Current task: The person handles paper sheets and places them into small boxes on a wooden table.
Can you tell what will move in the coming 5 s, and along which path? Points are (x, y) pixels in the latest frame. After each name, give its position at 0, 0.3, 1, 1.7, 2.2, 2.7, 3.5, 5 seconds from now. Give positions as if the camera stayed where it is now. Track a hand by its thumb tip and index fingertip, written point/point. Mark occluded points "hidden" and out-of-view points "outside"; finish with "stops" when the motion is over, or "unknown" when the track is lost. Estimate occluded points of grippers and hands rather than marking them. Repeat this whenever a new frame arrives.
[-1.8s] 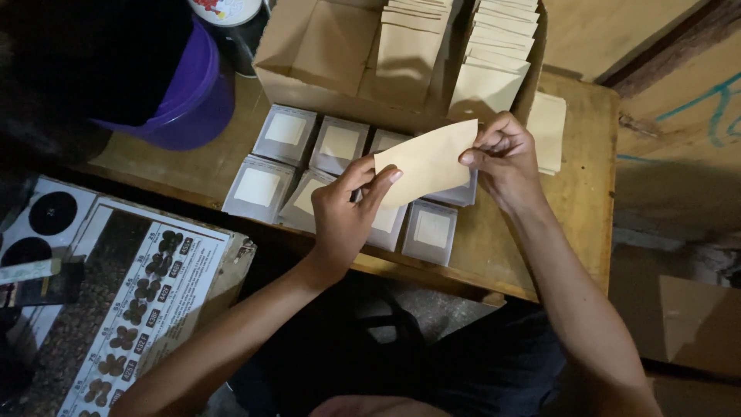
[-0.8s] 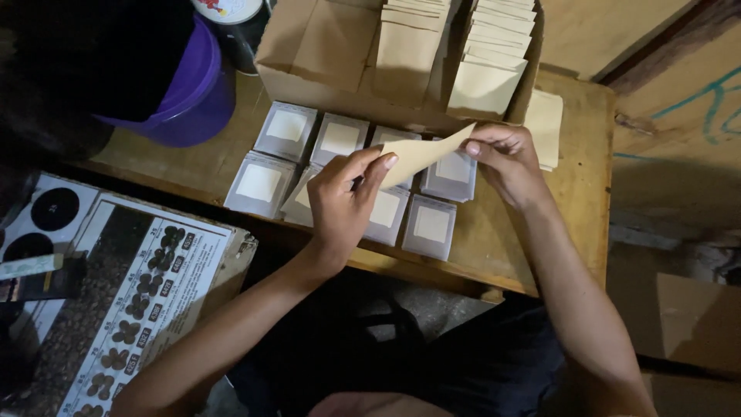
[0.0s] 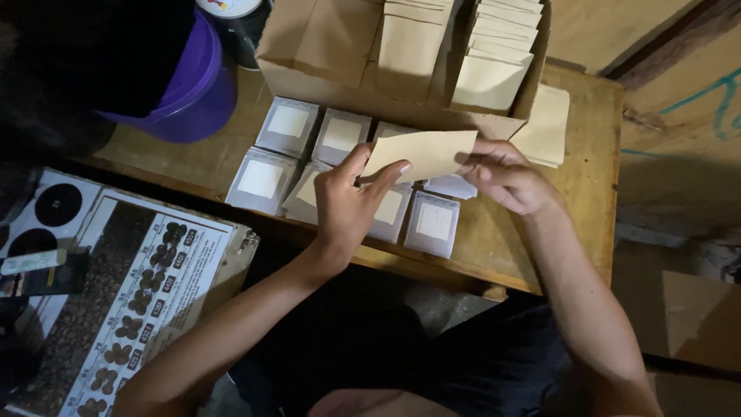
tan paper envelope: (421, 154) (441, 144) (429, 161) (437, 146) (436, 117) (387, 148) (368, 123) (371, 145)
white filter sachet: (433, 222) (433, 222) (433, 222) (433, 222) (433, 222) (433, 222) (433, 222) (475, 215)
left hand: (401, 168)/(385, 159) (406, 166)/(396, 147) (384, 148)/(394, 147) (386, 142)/(390, 134) (397, 145)/(345, 95) (421, 182)/(340, 91) (385, 123)/(337, 88) (375, 134)/(338, 114)
right hand: (479, 170)/(457, 140) (503, 170)/(479, 136) (490, 187)/(464, 147) (503, 180)/(471, 136) (447, 188)/(452, 122) (394, 216)/(395, 169) (514, 110)/(512, 144) (462, 231)/(480, 225)

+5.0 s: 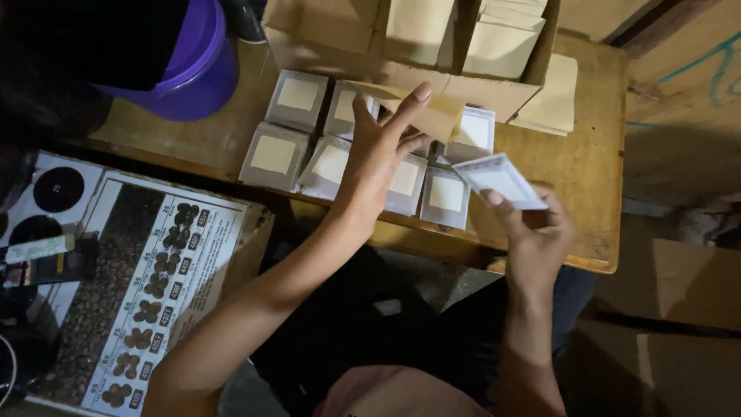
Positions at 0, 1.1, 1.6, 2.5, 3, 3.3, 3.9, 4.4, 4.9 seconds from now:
tan paper envelope: (408, 110) (436, 129) (434, 130) (452, 139) (491, 136) (507, 133) (514, 141) (506, 175) (526, 114)
left hand: (425, 92)/(365, 82) (467, 125)/(388, 90) (464, 121)/(388, 102) (467, 124)/(411, 111) (450, 135)/(449, 139) (470, 170)/(469, 157) (481, 139)/(487, 122) (500, 158)/(499, 147) (491, 98)/(486, 80)
right hand: (492, 197)/(509, 190) (490, 171)/(501, 165) (481, 171)/(497, 156) (474, 166)/(537, 119) (527, 149)/(557, 115) (553, 138)/(575, 100) (565, 131)/(589, 61) (527, 174)/(538, 81) (560, 111)/(585, 90)

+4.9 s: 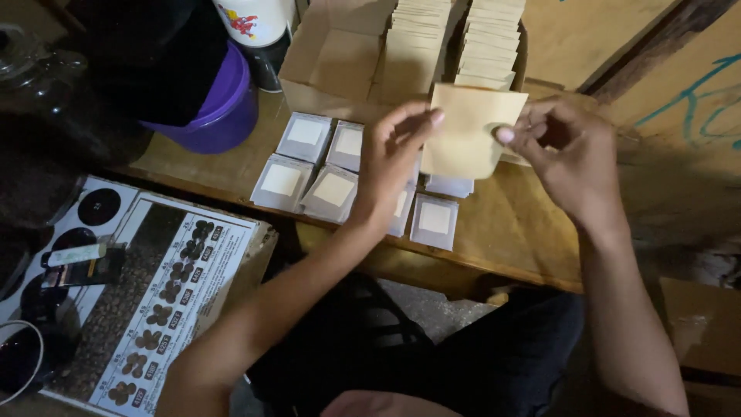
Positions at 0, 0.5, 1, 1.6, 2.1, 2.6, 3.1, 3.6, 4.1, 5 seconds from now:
tan paper envelope: (469, 131) (416, 55) (407, 67) (405, 72) (403, 73) (408, 64) stops
tan paper envelope: (522, 122) (522, 122) (522, 122) (522, 122) (522, 122) (522, 122) (522, 122) (542, 119) (575, 78) (466, 110)
left hand: (441, 119)/(442, 108) (390, 34)/(391, 28) (374, 54)/(386, 44) (369, 62)/(384, 54) (367, 64)/(382, 57) (361, 10)/(369, 15) (406, 87)/(391, 62) (431, 114)/(429, 102) (449, 135)/(448, 124) (428, 122)/(423, 122)
right hand: (500, 131)/(518, 115) (451, 44)/(448, 50) (432, 60)/(440, 40) (440, 75)/(446, 22) (433, 83)/(445, 28) (550, 17)/(539, 53) (524, 116)/(555, 111) (542, 121)/(562, 115) (566, 99)/(579, 83) (491, 132)/(498, 117)

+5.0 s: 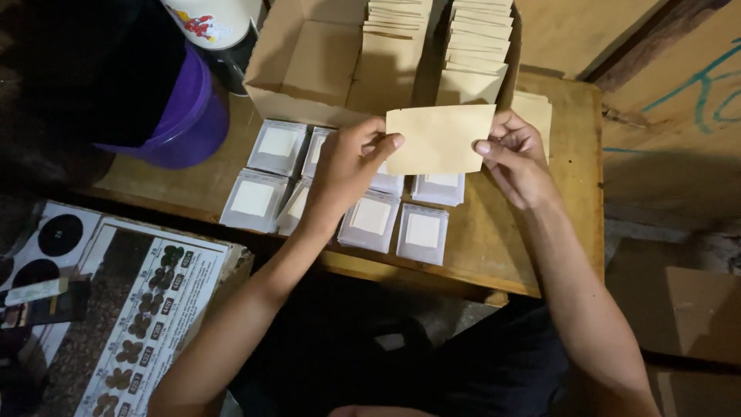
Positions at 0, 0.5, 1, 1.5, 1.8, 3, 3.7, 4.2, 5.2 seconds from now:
tan paper envelope: (440, 139) (430, 143) (430, 141) (426, 136) (419, 135) (421, 149) (437, 129) (416, 128) (333, 141)
left hand: (403, 142)/(399, 140) (400, 147)/(390, 153) (400, 146)/(394, 150) (396, 128)/(393, 136) (391, 129)/(395, 134) (394, 137)/(400, 133) (398, 143)/(398, 130) (426, 160)/(351, 110) (380, 139)/(319, 112)
right hand: (478, 147)/(485, 129) (466, 150)/(484, 129) (464, 150)/(485, 134) (472, 143)/(474, 142) (474, 150)/(474, 141) (487, 149)/(472, 133) (498, 150)/(480, 131) (442, 186)/(448, 129) (410, 199)/(413, 170)

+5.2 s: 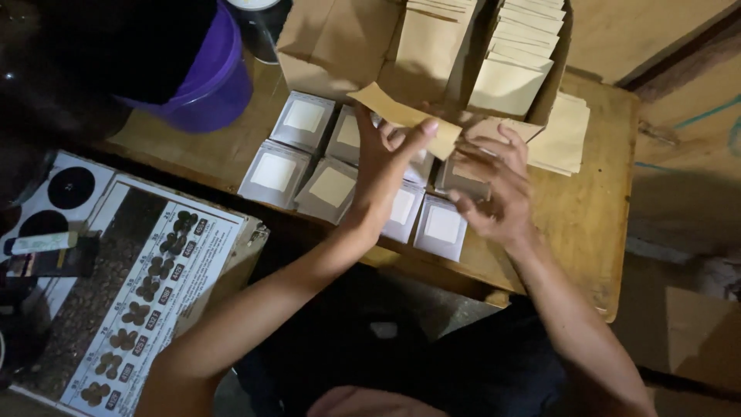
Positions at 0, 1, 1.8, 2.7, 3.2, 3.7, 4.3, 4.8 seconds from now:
tan paper envelope: (405, 118) (413, 131) (430, 138) (502, 152) (501, 165) (502, 144) (453, 151) (416, 128)
left hand: (439, 123)/(364, 88) (440, 141)/(375, 102) (459, 154)/(396, 103) (447, 145)/(448, 124) (449, 145)/(455, 128) (448, 150)/(429, 96) (471, 189)/(405, 93) (436, 149)/(384, 85)
right hand: (447, 190)/(454, 161) (471, 189)/(486, 165) (466, 195)/(499, 177) (519, 184)/(519, 165) (536, 188)/(521, 174) (502, 203)/(521, 155) (450, 215)/(463, 186) (503, 216)/(516, 210)

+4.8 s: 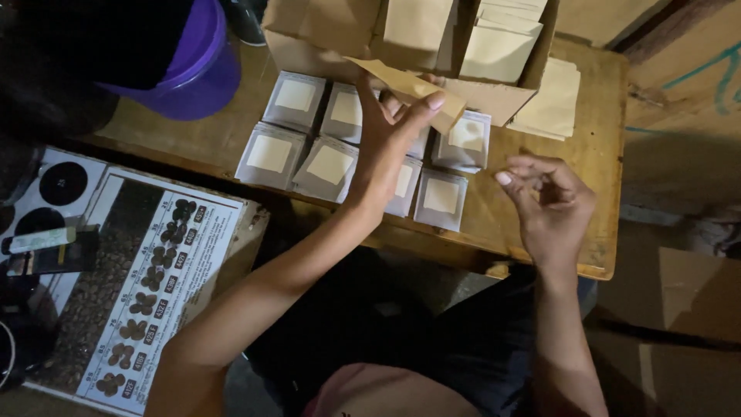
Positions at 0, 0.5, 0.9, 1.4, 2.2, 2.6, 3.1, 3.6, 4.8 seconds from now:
tan paper envelope: (409, 89) (409, 91) (400, 90) (407, 97) (421, 107) (425, 110) (443, 109) (452, 127) (446, 116)
white filter sachet: (441, 198) (441, 198) (446, 198) (477, 194) (522, 172) (519, 173) (520, 167) (510, 177) (505, 188)
left hand: (430, 105)/(372, 51) (432, 104)/(367, 50) (431, 107)/(379, 51) (433, 105)/(368, 61) (450, 118)/(396, 65) (454, 123)/(405, 70) (468, 132)/(404, 85) (473, 146)/(420, 89) (470, 152)/(425, 63)
right hand: (499, 175)/(511, 168) (424, 214)/(473, 194) (434, 222)/(472, 184) (483, 209)/(489, 201) (521, 175)/(536, 175) (516, 176)/(533, 175) (505, 164)/(521, 166) (494, 168)/(506, 162) (507, 207)/(517, 197)

